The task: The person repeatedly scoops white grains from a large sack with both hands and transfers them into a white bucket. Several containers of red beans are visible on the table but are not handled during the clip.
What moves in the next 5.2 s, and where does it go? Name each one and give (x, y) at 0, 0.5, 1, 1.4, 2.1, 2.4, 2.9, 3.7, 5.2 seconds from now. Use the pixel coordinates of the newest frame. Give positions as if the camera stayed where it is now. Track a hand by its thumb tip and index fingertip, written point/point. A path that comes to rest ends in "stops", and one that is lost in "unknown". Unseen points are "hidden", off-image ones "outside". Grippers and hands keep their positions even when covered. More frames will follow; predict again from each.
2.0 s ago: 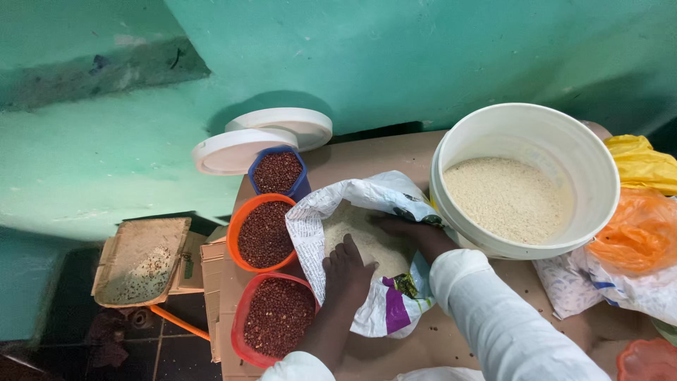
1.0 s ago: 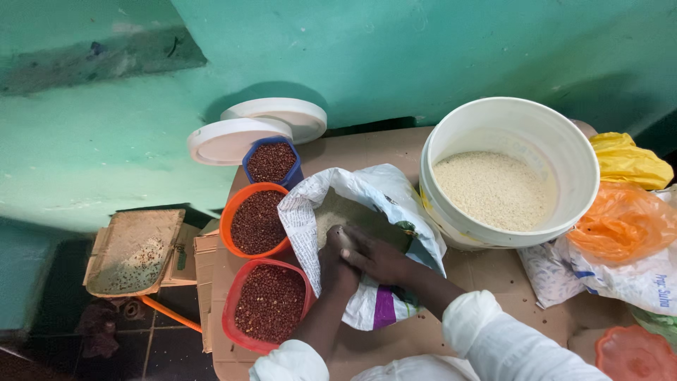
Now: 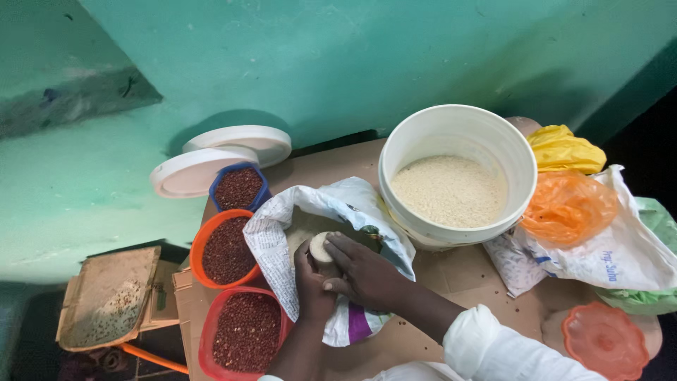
small translucent plastic cup: (324, 249) (447, 167) (366, 206) (348, 224) (323, 248) (315, 256) (318, 251) (417, 185) hidden
left hand: (340, 259)/(313, 239) (429, 196)/(444, 151) (384, 221)/(348, 187) (330, 277)/(304, 257) (337, 273)/(315, 245) (330, 262)/(311, 244) (328, 264)/(306, 240) (416, 206)/(413, 158) (334, 268)/(309, 246)
right hand: (326, 289)/(329, 241) (456, 184)/(463, 158) (457, 181)/(474, 159) (344, 278)/(346, 273) (326, 241)/(334, 240) (317, 272)/(320, 246) (319, 280)/(318, 243) (433, 195)/(427, 171) (316, 248)/(323, 238)

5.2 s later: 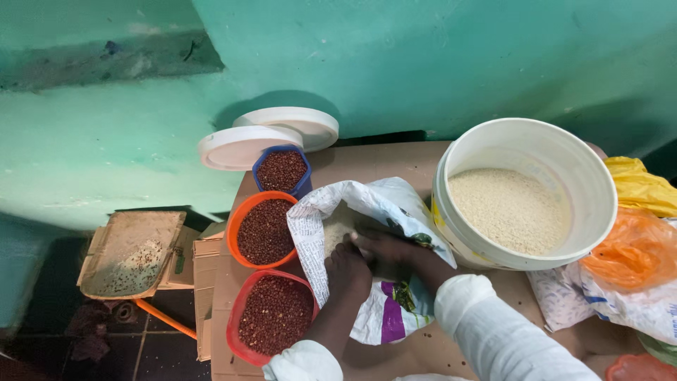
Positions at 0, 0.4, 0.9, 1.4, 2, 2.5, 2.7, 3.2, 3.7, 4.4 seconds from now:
small translucent plastic cup: hidden hidden (354, 243) (363, 243) (386, 219) (502, 193) (435, 187) hidden hidden (354, 244)
left hand: (367, 258)/(345, 232) (372, 258)/(346, 238) (363, 248)/(350, 236) (382, 251)/(355, 227) (413, 229)/(380, 201) (496, 203)/(505, 154) (459, 205)/(416, 160) (368, 266)/(344, 235) (368, 266)/(344, 232) (359, 250)/(343, 233)
right hand: (354, 235)/(358, 226) (343, 217)/(350, 222) (352, 266)/(354, 234) (363, 279)/(367, 233) (396, 269)/(404, 215) (529, 196)/(534, 180) (539, 190)/(547, 177) (374, 267)/(386, 269) (363, 239)/(364, 241) (348, 288)/(349, 246)

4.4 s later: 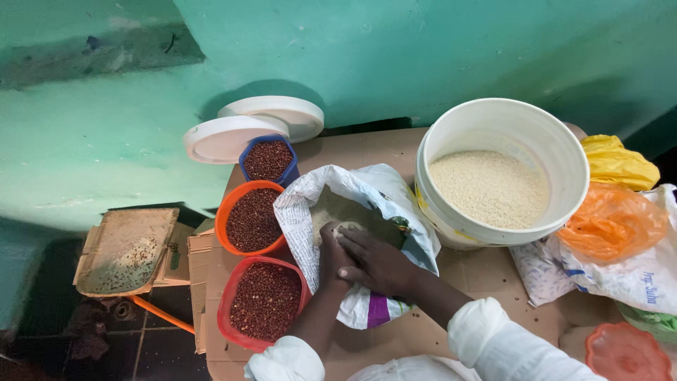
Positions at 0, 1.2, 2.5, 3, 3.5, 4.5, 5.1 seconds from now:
small translucent plastic cup: (348, 235) (505, 167) hidden (337, 235) (373, 220) (482, 174) (346, 221)
left hand: (353, 241)/(336, 224) (482, 184)/(507, 137) (360, 249)/(331, 226) (341, 235)/(327, 222) (345, 228)/(343, 224) (463, 183)/(481, 135) (367, 228)/(332, 197)
right hand: (342, 277)/(342, 236) (511, 174)/(515, 156) (345, 228)/(351, 220) (343, 258)/(340, 232) (343, 262)/(343, 230) (507, 171)/(506, 150) (431, 211)/(431, 207)

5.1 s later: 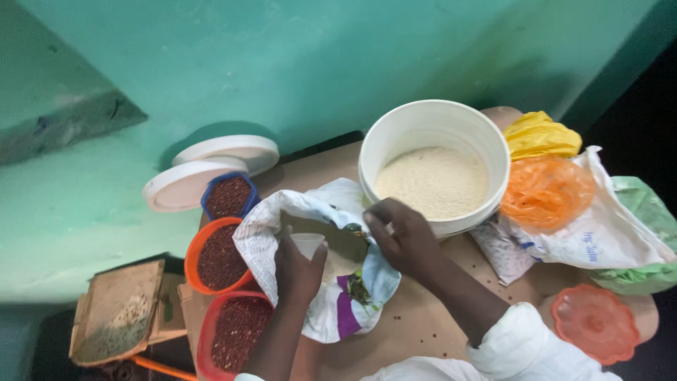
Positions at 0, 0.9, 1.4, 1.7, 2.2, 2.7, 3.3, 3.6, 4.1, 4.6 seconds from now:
small translucent plastic cup: (307, 248) (317, 265) (311, 260) (308, 257) (308, 265) (418, 175) (292, 247) (303, 257) (316, 269) (302, 258)
left hand: (327, 250)/(289, 227) (332, 275)/(300, 253) (310, 257)/(305, 249) (321, 268)/(298, 246) (327, 274)/(294, 253) (401, 193)/(407, 145) (316, 248)/(274, 226) (316, 282)/(290, 257) (319, 276)/(296, 250) (309, 267)/(295, 250)
right hand: (375, 223)/(376, 219) (323, 243)/(322, 244) (306, 291)/(302, 259) (314, 277)/(317, 246) (307, 291)/(308, 244) (439, 175)/(434, 156) (348, 244)/(350, 243) (325, 283)/(338, 271) (320, 256)/(325, 259) (303, 296)/(298, 263)

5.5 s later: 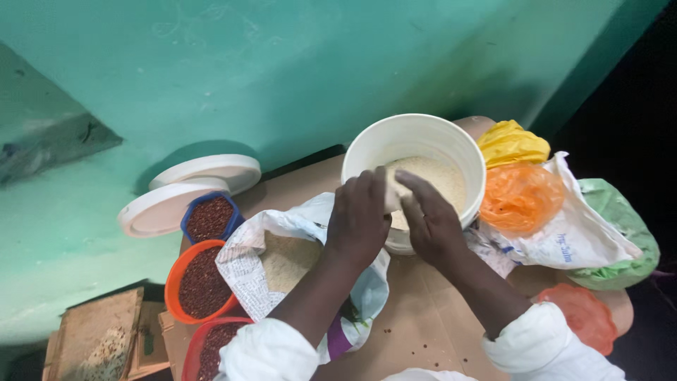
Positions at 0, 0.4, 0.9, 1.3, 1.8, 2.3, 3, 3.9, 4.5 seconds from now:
small translucent plastic cup: (390, 193) (374, 201) (329, 254) (305, 282) hidden hidden hidden hidden (292, 280)
left hand: (383, 216)/(376, 171) (393, 213)/(356, 175) (310, 288)/(281, 264) (312, 290)/(283, 266) (311, 291)/(281, 269) (312, 296)/(283, 267) (305, 295)/(285, 266) (316, 276)/(301, 246) (324, 217)/(340, 190)
right hand: (406, 201)/(402, 178) (432, 189)/(437, 177) (328, 302)/(335, 299) (333, 282)/(338, 281) (321, 252)/(324, 250) (310, 249)/(313, 246) (324, 265)/(326, 257) (342, 292)/(351, 291) (345, 263)/(352, 239)

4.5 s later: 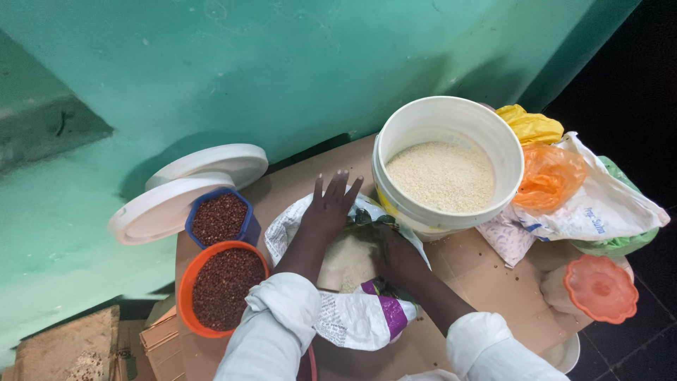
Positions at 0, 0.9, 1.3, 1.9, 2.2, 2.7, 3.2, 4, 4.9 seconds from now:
small translucent plastic cup: (331, 277) (331, 277) (331, 277) (320, 268) (320, 269) (327, 269) (326, 267) (323, 265) (427, 175)
left hand: (342, 208)/(360, 179) (366, 260)/(351, 242) (391, 303)/(374, 274) (326, 273)/(322, 254) (336, 269)/(300, 253) (336, 277)/(320, 253) (332, 273)/(316, 254) (340, 263)/(310, 254) (433, 189)/(399, 148)
right hand: (374, 252)/(376, 227) (361, 247)/(360, 219) (365, 249)/(366, 239) (359, 256)/(362, 245) (359, 255)/(359, 242) (359, 248)/(356, 235) (340, 288)/(325, 264) (338, 302)/(326, 268) (446, 171)/(452, 160)

